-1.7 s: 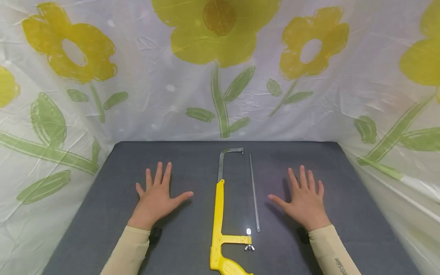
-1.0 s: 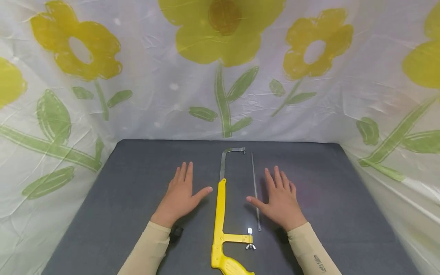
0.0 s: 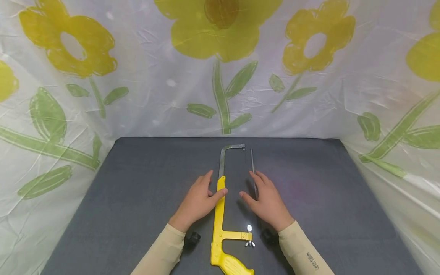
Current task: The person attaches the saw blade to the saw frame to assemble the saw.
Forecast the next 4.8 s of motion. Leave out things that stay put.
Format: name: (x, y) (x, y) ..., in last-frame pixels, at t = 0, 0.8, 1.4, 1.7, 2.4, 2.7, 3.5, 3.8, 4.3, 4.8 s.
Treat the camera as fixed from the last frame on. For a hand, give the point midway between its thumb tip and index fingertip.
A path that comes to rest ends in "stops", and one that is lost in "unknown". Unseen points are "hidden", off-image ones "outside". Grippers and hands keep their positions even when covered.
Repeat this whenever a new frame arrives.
thin metal saw blade: (253, 168) (253, 168) (260, 177) (263, 173) (260, 175) (262, 178) (257, 176) (260, 174) stops
left hand: (215, 181) (219, 193) stops
right hand: (242, 183) (250, 186) (255, 197) (257, 196) (253, 195) (253, 192) (246, 192) stops

